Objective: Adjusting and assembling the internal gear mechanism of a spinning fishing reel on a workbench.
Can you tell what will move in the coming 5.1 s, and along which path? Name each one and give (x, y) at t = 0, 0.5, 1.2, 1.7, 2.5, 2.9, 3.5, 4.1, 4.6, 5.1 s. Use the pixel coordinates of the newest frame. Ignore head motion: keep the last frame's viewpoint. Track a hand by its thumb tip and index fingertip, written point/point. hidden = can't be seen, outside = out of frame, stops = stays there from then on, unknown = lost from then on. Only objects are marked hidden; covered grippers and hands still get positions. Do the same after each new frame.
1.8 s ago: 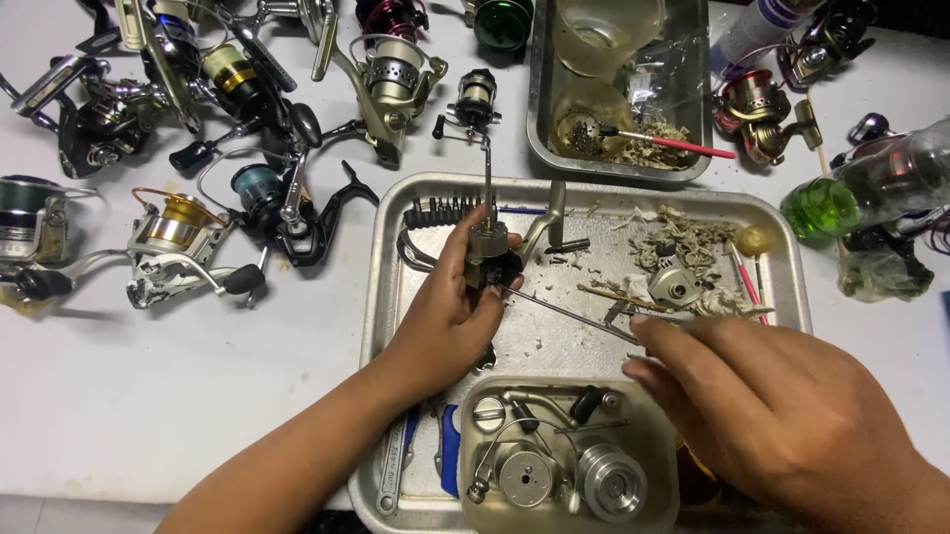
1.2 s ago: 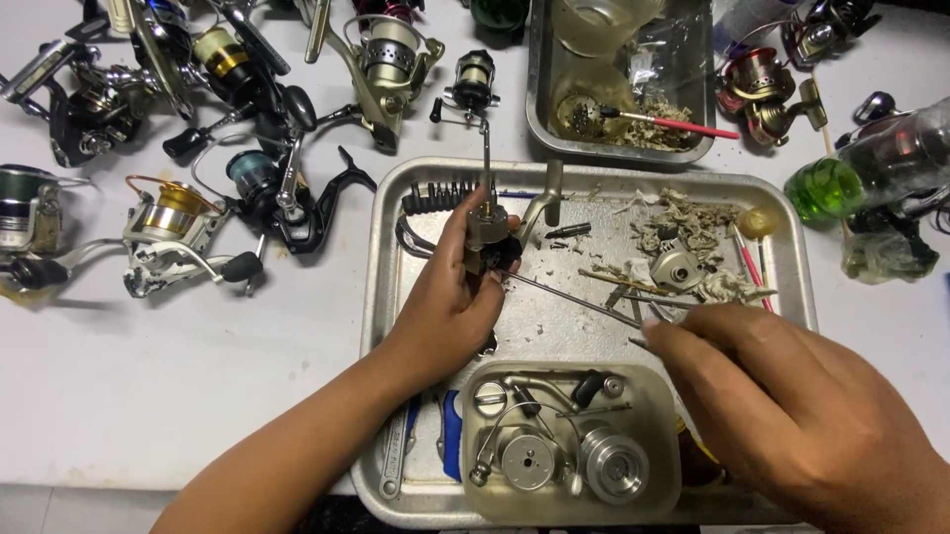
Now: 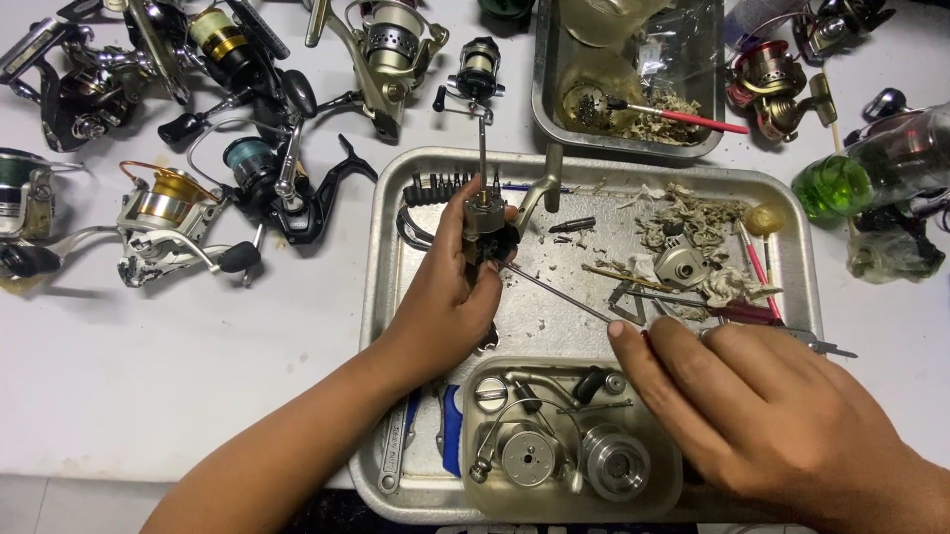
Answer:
open spinning reel body with shaft: (490, 234) (490, 232) (478, 222) (503, 224) (545, 291) (543, 294) (544, 299) (542, 301) (520, 269) (510, 239)
long screwdriver: (616, 323) (614, 335) (798, 335) (711, 387) (702, 379) stops
left hand: (500, 266)/(486, 179) (496, 270)/(486, 184) (491, 244)/(474, 168) (517, 244)/(511, 171) (534, 302)/(583, 245) (545, 292)/(586, 259) (547, 297)/(583, 260) (541, 300)/(571, 261) (520, 282)/(550, 225) (496, 237)/(518, 201)
right hand: (660, 376)/(624, 333) (655, 385)/(621, 337) (829, 367)/(807, 330) (736, 420)/(729, 387) (642, 206)/(630, 175) (615, 212)/(603, 216) (604, 206)/(596, 218) (600, 211)/(599, 222) (713, 172)/(730, 129) (657, 278)/(674, 290)

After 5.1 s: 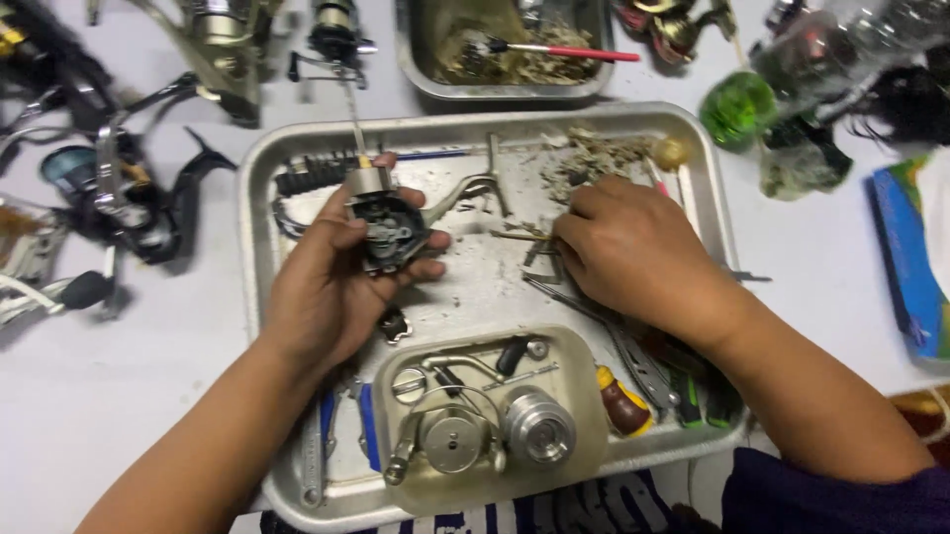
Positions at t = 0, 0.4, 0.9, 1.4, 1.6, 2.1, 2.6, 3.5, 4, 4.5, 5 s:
open spinning reel body with shaft: (386, 223) (379, 218) (371, 216) (380, 224) (389, 231) (392, 233) (389, 233) (387, 234) (387, 234) (407, 254) (411, 252)
thin wooden pick: (543, 239) (569, 234) (611, 201) (607, 221) (497, 226) (439, 256) stops
left hand: (364, 225)/(391, 177) (348, 204)/(386, 177) (342, 204)/(369, 164) (348, 214)/(379, 156) (357, 220)/(390, 157) (366, 232)/(395, 159) (365, 232)/(392, 158) (364, 233)/(391, 159) (364, 233)/(391, 160) (385, 245)/(432, 184) (417, 276)/(435, 188)
right hand: (563, 236)/(582, 245) (588, 248)/(591, 236) (613, 221)/(594, 196) (575, 231)/(563, 201) (498, 240)/(488, 226) (437, 267)/(420, 260) (440, 276)/(419, 270) (440, 275)/(423, 272) (444, 278)/(421, 274) (444, 270)/(428, 256) (441, 278)/(429, 265)

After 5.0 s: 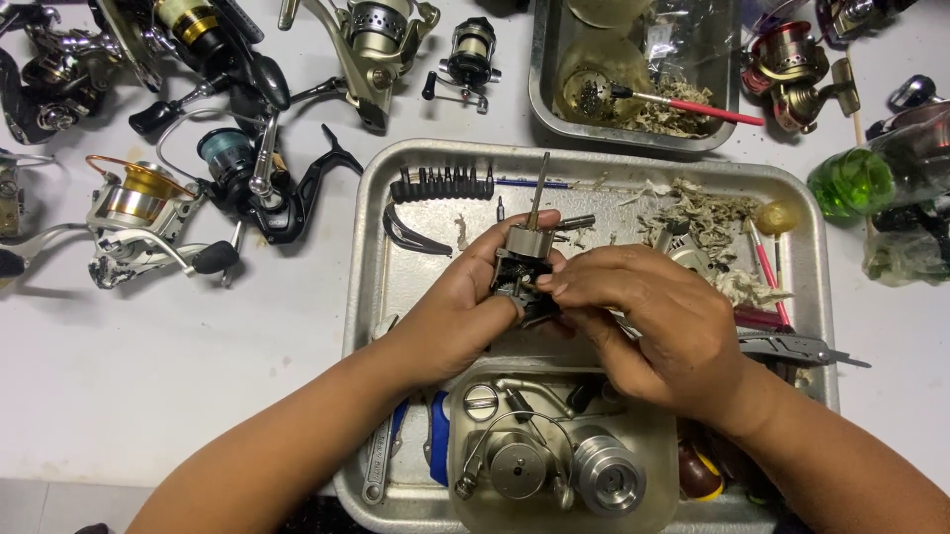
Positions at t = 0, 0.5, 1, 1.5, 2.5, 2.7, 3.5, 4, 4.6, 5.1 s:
right hand: (566, 308)/(559, 295) (569, 307)/(563, 298) (569, 309)/(564, 296) (573, 306)/(566, 296) (567, 308)/(563, 295) (568, 308)/(567, 296) (569, 310)/(563, 301) (565, 313)/(565, 308) (586, 306)/(561, 306) (576, 309)/(566, 303)

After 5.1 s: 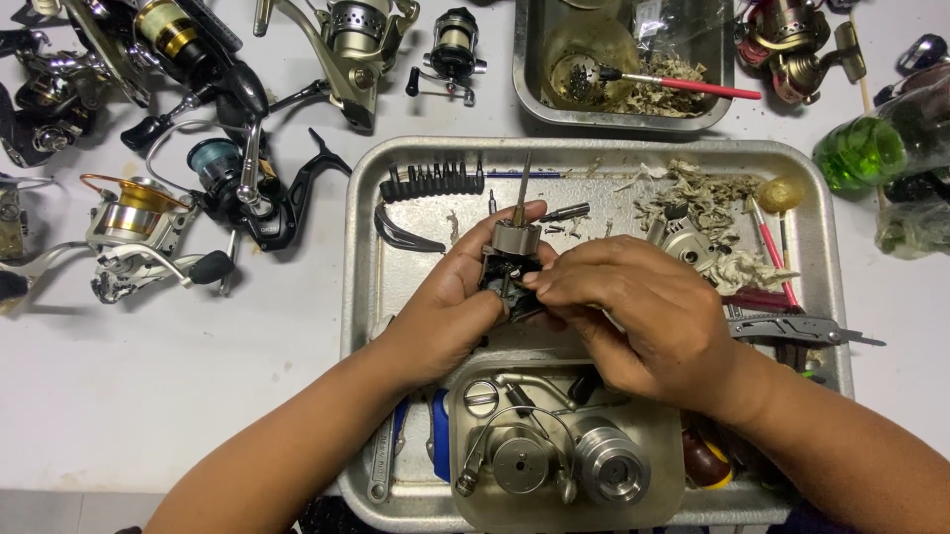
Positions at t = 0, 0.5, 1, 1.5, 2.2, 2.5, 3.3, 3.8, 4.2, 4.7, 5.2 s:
left hand: (512, 298)/(547, 209) (518, 295)/(546, 209) (500, 276)/(539, 206) (497, 263)/(544, 207) (493, 255)/(541, 207) stops
right hand: (561, 302)/(550, 296) (554, 302)/(552, 290) (559, 299)/(550, 293) (550, 302)/(549, 298) (556, 301)/(550, 292) (555, 299)/(546, 289) (551, 303)/(549, 295) (554, 301)/(548, 291) (558, 296)/(552, 290) (558, 298)/(552, 289) (562, 285)/(548, 276)

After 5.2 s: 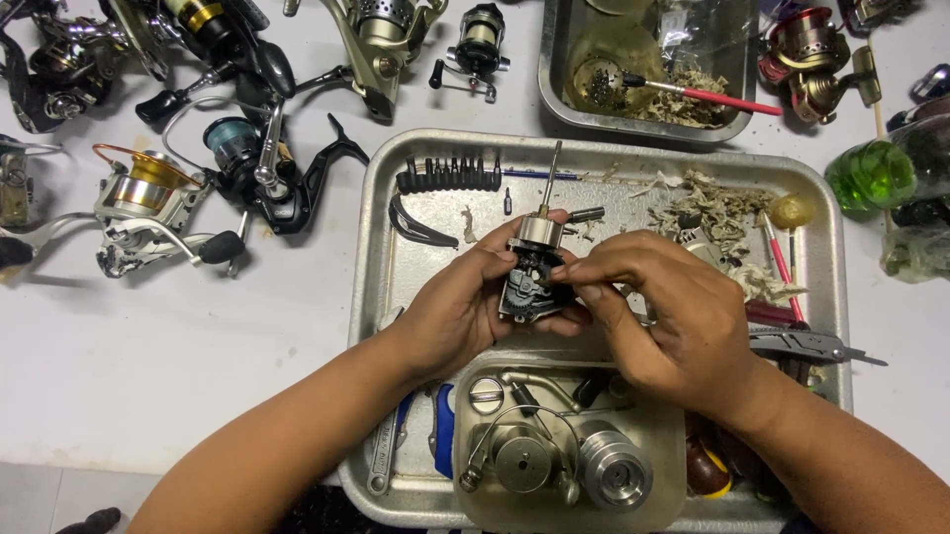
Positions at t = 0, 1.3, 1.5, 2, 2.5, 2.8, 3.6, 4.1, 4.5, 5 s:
thin wooden pick: (585, 282) (571, 280) (573, 280) (569, 284) (566, 287) (567, 286) (573, 288) (568, 295) stops
right hand: (586, 285)/(572, 276) (589, 299)/(567, 287) (587, 302)/(565, 289) (581, 303)/(561, 296) (579, 307)/(559, 301) (584, 305)/(562, 302) (575, 299)/(567, 297) (564, 310)/(561, 305) stops

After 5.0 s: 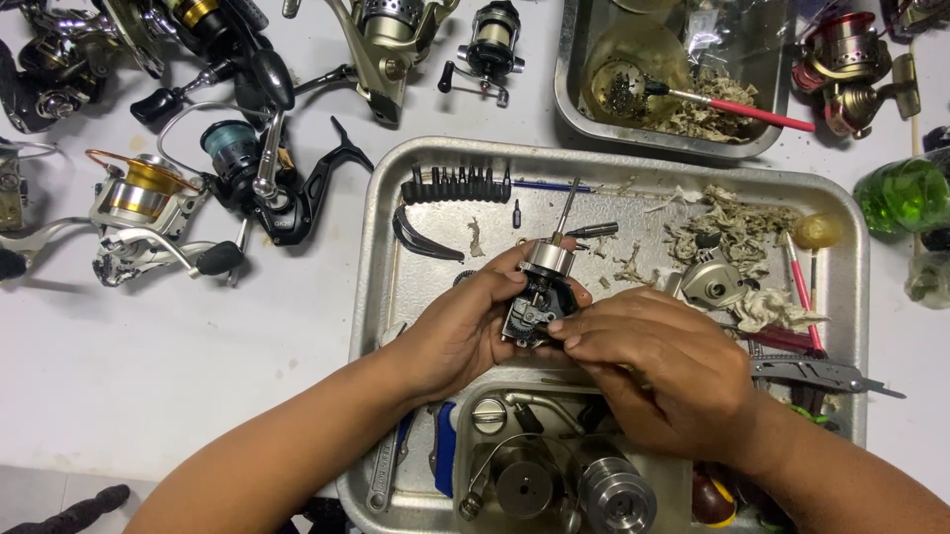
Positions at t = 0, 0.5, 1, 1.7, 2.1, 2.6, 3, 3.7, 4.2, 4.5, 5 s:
thin wooden pick: (580, 340) (582, 337) (599, 318) (602, 319) (603, 319) (609, 324) (605, 322) (605, 312) (610, 311) (597, 311) (594, 306)
left hand: (525, 278)/(570, 246) (525, 279)/(570, 243) (537, 306)/(575, 244) (559, 316)/(578, 245) (559, 316)/(577, 243) (558, 322)/(579, 244) (560, 317)/(578, 243) (541, 317)/(572, 244) (521, 283)/(572, 253) (525, 274)/(568, 266) (522, 275)/(569, 257)
right hand: (580, 357)/(576, 352) (580, 355)/(577, 347) (601, 327)/(598, 319) (600, 325)/(594, 316) (599, 325)/(590, 315) (604, 328)/(596, 322) (600, 327)/(594, 317) (605, 322)/(590, 303) (609, 320)/(596, 309) (600, 329)/(591, 312) (600, 317)/(591, 304)

